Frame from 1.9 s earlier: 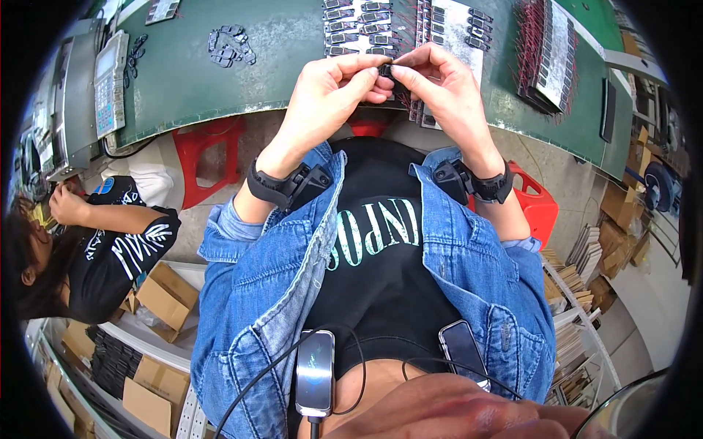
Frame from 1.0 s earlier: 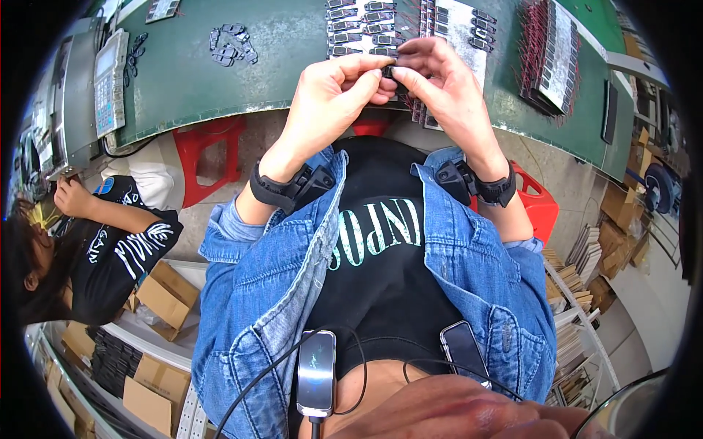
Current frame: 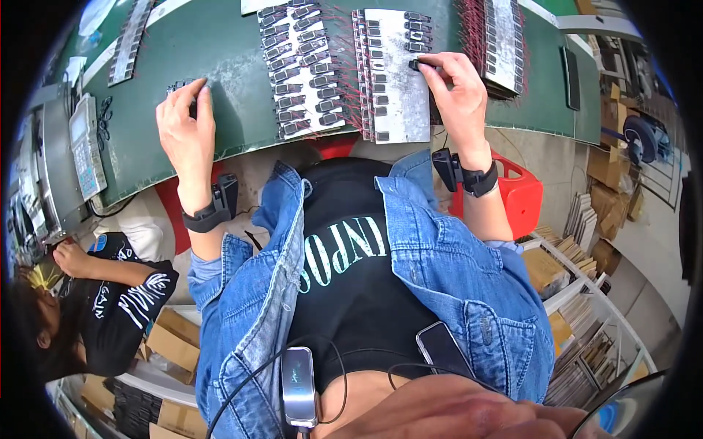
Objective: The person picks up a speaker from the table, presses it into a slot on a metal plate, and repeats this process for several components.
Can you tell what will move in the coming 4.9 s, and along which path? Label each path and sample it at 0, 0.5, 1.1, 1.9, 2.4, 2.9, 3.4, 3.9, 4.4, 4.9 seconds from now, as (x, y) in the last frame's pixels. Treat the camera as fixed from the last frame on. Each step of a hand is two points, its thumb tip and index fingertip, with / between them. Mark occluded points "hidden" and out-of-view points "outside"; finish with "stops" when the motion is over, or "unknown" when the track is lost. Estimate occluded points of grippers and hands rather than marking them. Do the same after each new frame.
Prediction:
black speaker housing: hidden hidden hidden (317, 70) (334, 80) (329, 86) (323, 91) (330, 90) stops
small wired speaker: hidden hidden hidden (349, 88) (340, 82) (331, 89) (331, 91) stops
left hand: (202, 92)/(200, 82) (181, 101)/(179, 93) (178, 90)/(178, 81) (303, 76)/(311, 64) (320, 88)/(330, 77) (318, 95)/(327, 92) (307, 88)/(313, 82) (316, 92)/(322, 85) unknown
right hand: (425, 70)/(426, 57) (426, 92)/(423, 80) (401, 137)/(390, 119) (362, 87)/(358, 71) (349, 87)/(346, 74) (341, 99)/(338, 87) (347, 97)/(347, 84) stops

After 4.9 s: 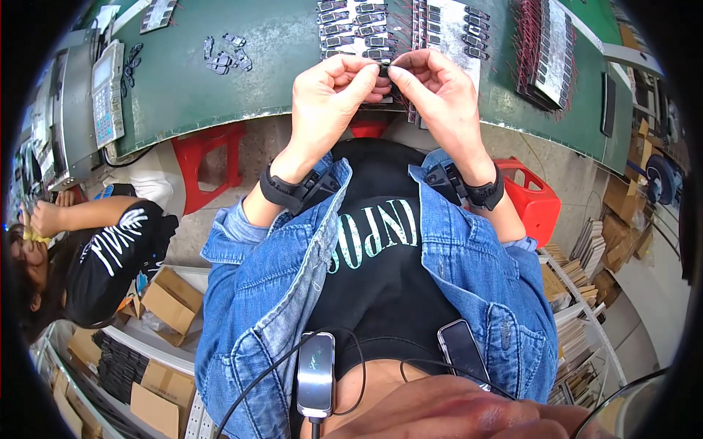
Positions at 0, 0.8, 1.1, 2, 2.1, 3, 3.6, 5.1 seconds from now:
black speaker housing: (383, 70) (387, 77) (403, 79) (404, 83) (406, 83) (473, 63) stops
small wired speaker: (384, 70) (387, 77) (401, 79) (402, 83) (404, 82) (468, 63) hidden hidden
left hand: (374, 70)/(378, 66) (379, 81)/(382, 74) (391, 82)/(393, 76) (386, 76)/(395, 77) (388, 79)/(396, 78) (387, 90)/(393, 79) (219, 57)/(219, 49) (370, 68)/(375, 56)
right hand: (395, 74)/(395, 67) (399, 83)/(395, 71) (410, 90)/(405, 74) (414, 89)/(406, 76) (412, 88)/(408, 76) (483, 71)/(484, 62) (442, 107)/(440, 97) (402, 70)/(397, 52)

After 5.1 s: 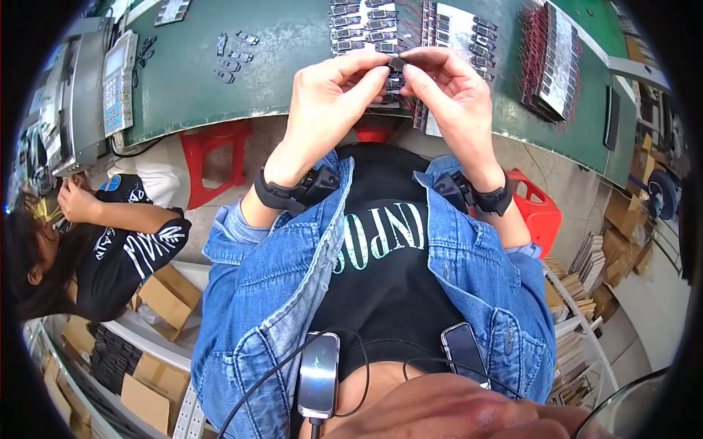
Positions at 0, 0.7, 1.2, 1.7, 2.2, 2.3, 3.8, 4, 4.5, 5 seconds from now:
black speaker housing: (395, 64) (387, 72) (385, 76) (385, 76) (421, 83) (442, 82) hidden hidden (483, 86) (483, 86)
small wired speaker: (399, 66) (389, 73) (386, 76) (385, 76) (421, 83) (441, 82) hidden hidden (481, 85) (481, 85)
black speaker housing: hidden hidden hidden hidden hidden hidden (247, 56) (253, 51) (317, 35) (371, 55)
left hand: (377, 73)/(382, 61) (372, 71)/(381, 62) (372, 71)/(380, 70) (373, 73)/(381, 71) (397, 86)/(396, 72) (401, 84)/(400, 69) (239, 61)/(241, 51) (248, 55)/(252, 40) (302, 40)/(305, 23) (358, 62)/(360, 43)
right hand: (409, 75)/(404, 58) (402, 78)/(397, 65) (400, 81)/(396, 70) (400, 80)/(397, 66) (439, 93)/(440, 78) (450, 96)/(451, 82) (449, 103)/(446, 91) (452, 103)/(449, 92) (450, 106)/(449, 91) (438, 104)/(439, 79)

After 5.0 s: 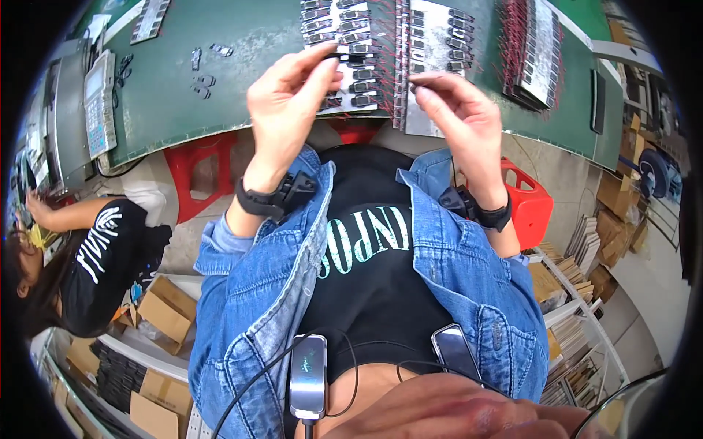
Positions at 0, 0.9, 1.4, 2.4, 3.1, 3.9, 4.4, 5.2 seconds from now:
black speaker housing: (345, 57) (363, 60) (364, 69) (370, 81) (371, 82) (459, 102) (468, 90) (462, 87)
small wired speaker: (413, 87) (372, 61) (367, 71) (374, 81) (375, 82) (451, 103) (458, 91) hidden
left hand: (331, 65)/(333, 45) (352, 69)/(358, 52) (354, 73)/(361, 61) (363, 79)/(370, 74) (366, 79)/(372, 75) (398, 101)/(399, 87) (394, 108)/(397, 99) (370, 101)/(374, 92)
right hand: (416, 101)/(415, 76) (383, 70)/(383, 57) (386, 75)/(384, 64) (387, 81)/(382, 71) (391, 82)/(385, 70) (458, 112)/(459, 101) (468, 99)/(470, 85) (461, 74)/(459, 58)

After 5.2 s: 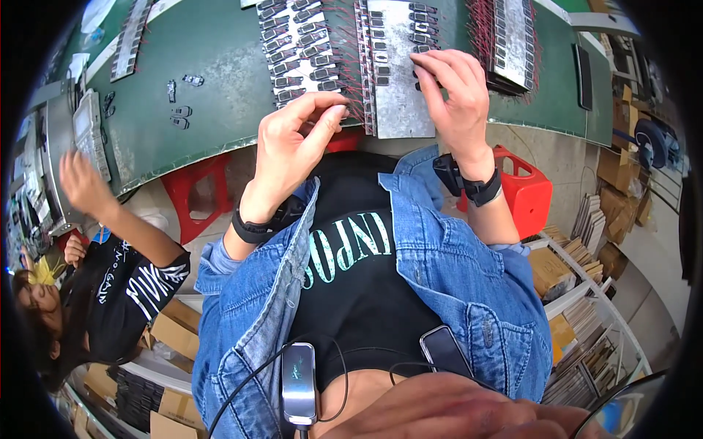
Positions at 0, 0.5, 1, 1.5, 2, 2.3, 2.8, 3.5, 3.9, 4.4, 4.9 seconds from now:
black speaker housing: (193, 80) (193, 80) (237, 68) (302, 58) (328, 75) (328, 77) (326, 80) (341, 91) (401, 103) (377, 108) (421, 107)
small wired speaker: hidden hidden outside (345, 76) (332, 75) (331, 78) (329, 80) (343, 90) (400, 103) (378, 107) (420, 107)
left hand: (338, 114)/(341, 104) (240, 106)/(241, 96) (201, 79)/(206, 76) (280, 65)/(279, 51) (318, 79)/(321, 71) (316, 82)/(319, 72) (317, 86)/(318, 74) (335, 101)/(332, 85) (356, 110)/(356, 100) (365, 114)/(363, 110) (374, 122)/(372, 112)
right hand: (427, 71)/(422, 54) (396, 16)/(393, 7) (397, 9)/outside (359, 82)/(355, 65) (345, 76)/(341, 67) (342, 80)/(341, 70) (339, 83)/(340, 72) (352, 98)/(347, 85) (412, 110)/(408, 93) (390, 111)/(380, 98) (432, 108)/(435, 95)

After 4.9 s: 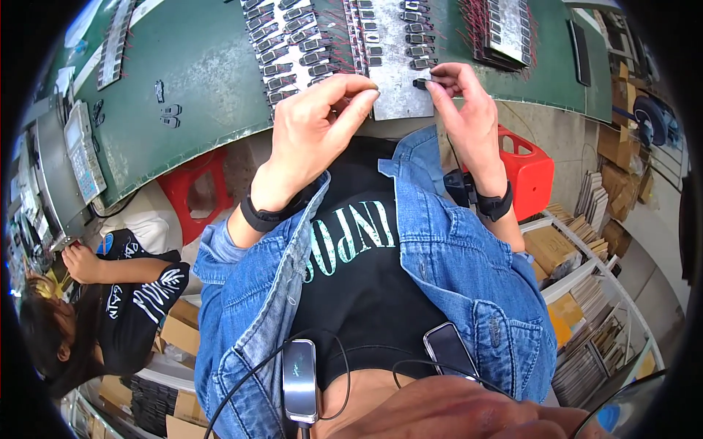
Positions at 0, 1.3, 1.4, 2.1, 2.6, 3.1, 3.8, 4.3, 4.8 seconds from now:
black speaker housing: (171, 110) (171, 110) (171, 110) hidden hidden (197, 85) (327, 70) (322, 69) (329, 77)
small wired speaker: hidden hidden hidden hidden (368, 59) (366, 59) (340, 65) (333, 66) (337, 74)
left hand: (374, 100)/(371, 90) (299, 95)/(296, 90) (264, 94)/(264, 88) (195, 100)/(184, 97) (220, 89)/(204, 91) (199, 93)/(194, 87) (327, 79)/(329, 58) (317, 79)/(321, 53) (328, 86)/(330, 62)
right hand: (433, 84)/(435, 71) (387, 64)/(382, 55) (397, 69)/(393, 59) (394, 65)/(385, 52) (372, 60)/(365, 51) (375, 61)/(366, 48) (349, 62)/(344, 50) (347, 67)/(342, 56) (348, 72)/(348, 64)

